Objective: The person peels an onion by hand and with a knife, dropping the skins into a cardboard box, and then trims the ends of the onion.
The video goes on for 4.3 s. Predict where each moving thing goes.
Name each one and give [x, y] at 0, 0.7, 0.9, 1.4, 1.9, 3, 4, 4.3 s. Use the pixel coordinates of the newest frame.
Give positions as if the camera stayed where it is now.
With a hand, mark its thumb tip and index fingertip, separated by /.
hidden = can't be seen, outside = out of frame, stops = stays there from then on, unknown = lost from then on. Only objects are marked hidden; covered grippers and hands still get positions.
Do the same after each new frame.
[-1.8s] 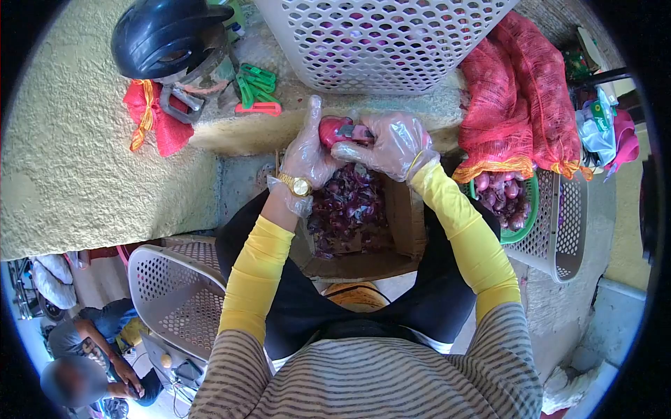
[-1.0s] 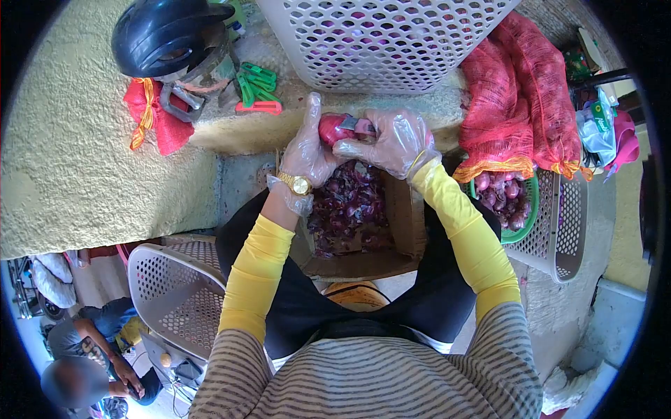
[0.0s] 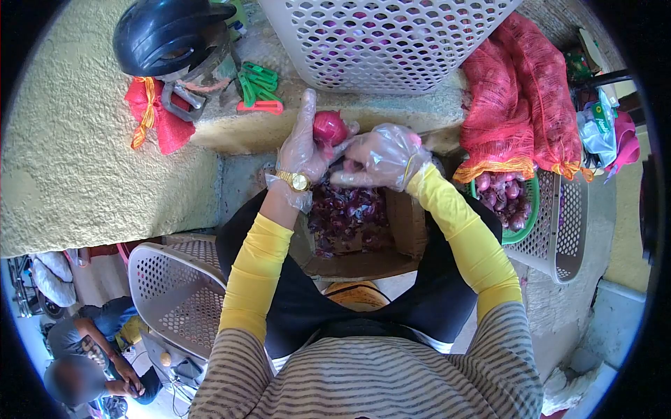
small pink-handled knife: [354, 164] [362, 127] [364, 126] [367, 124] [357, 152] [367, 104] stops
left hand: [305, 94]/[331, 107] [310, 98]/[341, 108] [316, 98]/[344, 107] [317, 97]/[342, 105] [299, 95]/[316, 100] [304, 105]/[319, 98] outside/[263, 402] outside
right hand: [338, 181]/[361, 167] [341, 149]/[365, 124] [344, 141]/[368, 124] [343, 139]/[374, 127] [339, 170]/[363, 153] [352, 122]/[340, 121] [351, 114]/[340, 124] [353, 112]/[342, 122]

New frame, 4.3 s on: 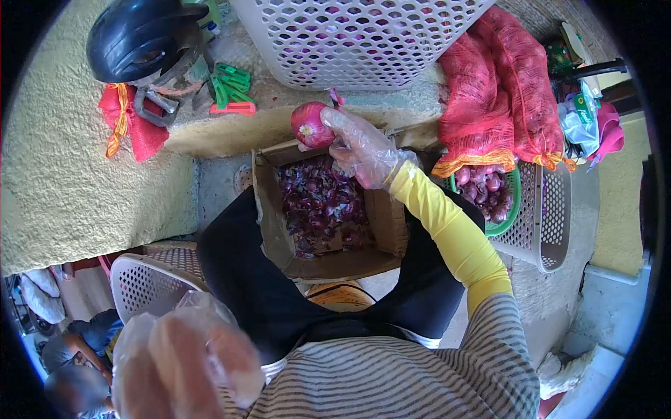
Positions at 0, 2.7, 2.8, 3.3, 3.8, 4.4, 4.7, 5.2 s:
red onion: [312, 125] [312, 128] [313, 126] [308, 138] [263, 147] [272, 136] [273, 132] [299, 128]
small pink-handled knife: [337, 101] [335, 103] [334, 102] [326, 139] [317, 147] [340, 154] [342, 147] [347, 125]
left hand: outside outside [254, 392]/[244, 387] [281, 119]/[316, 123] [245, 127]/[264, 129] [250, 115]/[273, 112] [250, 112]/[275, 109] [269, 102]/[304, 109]
right hand: [326, 111]/[315, 121] [323, 112]/[313, 126] [325, 108]/[312, 126] [301, 154]/[308, 128] [324, 144]/[329, 148] [322, 182]/[354, 160] [324, 158]/[353, 149] [327, 159]/[349, 130]

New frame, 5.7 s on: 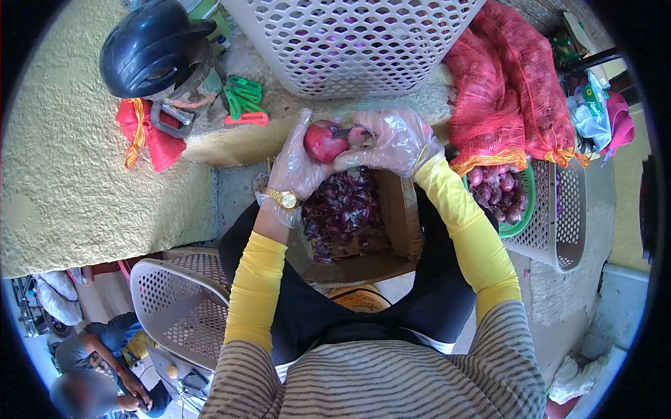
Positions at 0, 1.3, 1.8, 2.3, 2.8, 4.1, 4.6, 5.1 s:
red onion: [324, 141] [324, 142] [320, 141] [324, 142] [315, 138] [309, 142] [295, 140] [295, 140]
small pink-handled knife: [359, 135] [354, 138] [351, 149] [351, 137] [344, 163] [342, 168] [337, 187] [345, 174]
left hand: [301, 110]/[337, 119] [300, 112]/[335, 123] [294, 112]/[329, 124] [299, 113]/[330, 124] [290, 108]/[317, 121] [284, 113]/[308, 121] [263, 116]/[291, 125] [276, 117]/[295, 125]
right hand: [343, 168]/[342, 118] [332, 158]/[360, 144] [328, 169]/[354, 155] [329, 158]/[358, 142] [327, 182]/[349, 165] [327, 185]/[349, 171] [327, 210]/[345, 192] [332, 190]/[350, 172]

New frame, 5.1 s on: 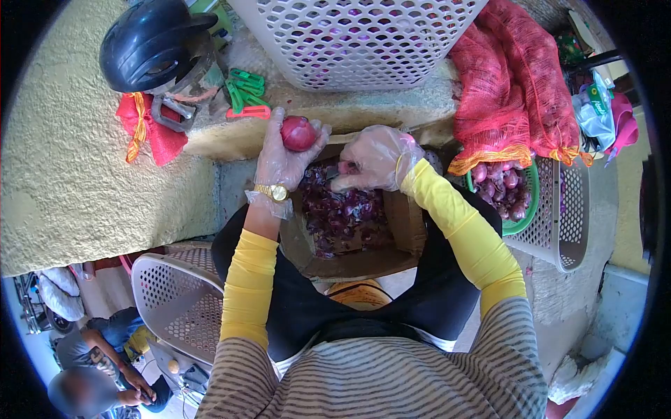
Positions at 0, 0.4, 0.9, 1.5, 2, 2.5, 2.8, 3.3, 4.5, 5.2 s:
red onion: [298, 133] [312, 139] [322, 143] [321, 135] [322, 134] [314, 128] [319, 131] [319, 133] stops
small pink-handled knife: [348, 168] [351, 134] [355, 131] [350, 126] [352, 128] [347, 153] [354, 126] stops
left hand: [278, 109]/[298, 118] [291, 107]/[320, 116] [302, 106]/[334, 119] [304, 110]/[325, 110] [305, 107]/[327, 106] [291, 102]/[312, 107] [296, 105]/[320, 108] [299, 105]/[323, 109] [293, 103]/[327, 114] [297, 104]/[332, 113]
right hand: [335, 184]/[354, 166] [331, 167]/[355, 138] [336, 161]/[356, 130] [330, 151]/[357, 129] [328, 144]/[357, 135] [329, 170]/[355, 156] [329, 153]/[359, 134] [323, 144]/[353, 136] [328, 159]/[356, 132] [327, 152]/[354, 130]

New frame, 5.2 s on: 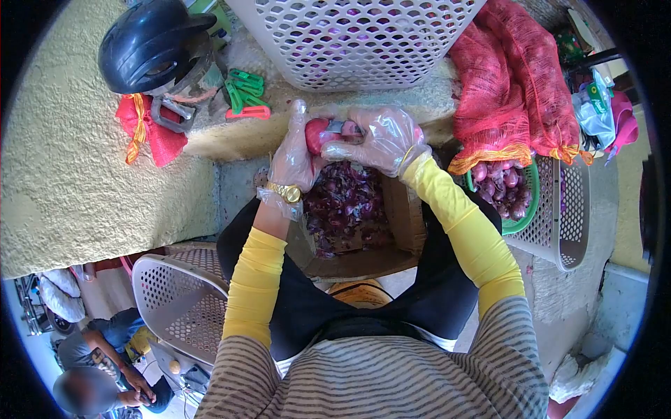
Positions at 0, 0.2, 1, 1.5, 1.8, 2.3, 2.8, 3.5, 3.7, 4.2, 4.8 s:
small pink-handled knife: [351, 129] [352, 131] [346, 178] [350, 134] [354, 116] [357, 126] [355, 130] [355, 132] [353, 134] [356, 122] [353, 125]
left hand: [296, 104]/[332, 113] [295, 105]/[332, 113] [282, 104]/[320, 113] [293, 105]/[313, 109] [290, 104]/[320, 111] [288, 101]/[326, 117] [295, 103]/[327, 119] [295, 104]/[328, 117] [296, 103]/[330, 116] [285, 103]/[323, 113] [292, 103]/[333, 112]
right hand: [326, 152]/[354, 130] [330, 145]/[356, 135] [334, 198]/[355, 181] [331, 162]/[362, 137] [333, 134]/[355, 124] [337, 148]/[364, 130] [336, 157]/[364, 131] [332, 148]/[357, 135] [331, 152]/[359, 142] [330, 151]/[360, 129] [327, 146]/[355, 127]

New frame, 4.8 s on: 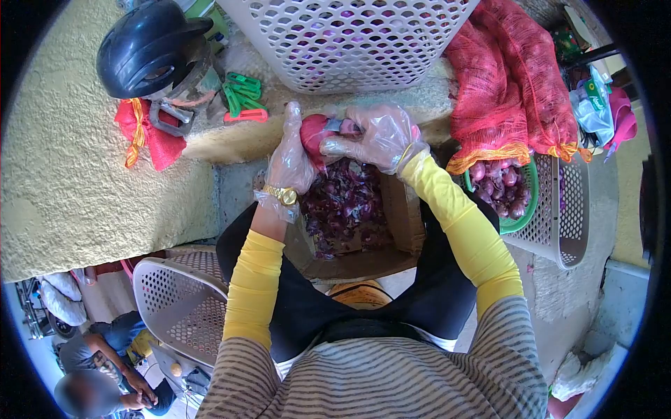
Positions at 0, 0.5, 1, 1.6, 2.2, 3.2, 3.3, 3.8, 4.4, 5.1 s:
red onion: [317, 133] [314, 130] [299, 131] [291, 130] [310, 120] [301, 121] [304, 124] [284, 117] [288, 113] [303, 114]
small pink-handled knife: [349, 127] [344, 132] [334, 181] [341, 171] [348, 113] [330, 148] [330, 152] [323, 173] [337, 110] [338, 111]
left hand: [288, 106]/[329, 114] [279, 108]/[317, 108] [261, 108]/[299, 112] [264, 110]/[288, 107] [281, 90]/[318, 94] [269, 98]/[305, 98] [272, 100]/[308, 101] [249, 102]/[280, 101] [257, 93]/[287, 99] [282, 95]/[300, 94]
right hand: [324, 149]/[351, 129] [322, 142]/[344, 138] [320, 200]/[344, 184] [327, 189]/[351, 170] [322, 147]/[354, 122] [310, 167]/[338, 152] [311, 172]/[338, 157] [307, 198]/[336, 180] [309, 143]/[340, 114] [309, 127]/[335, 120]

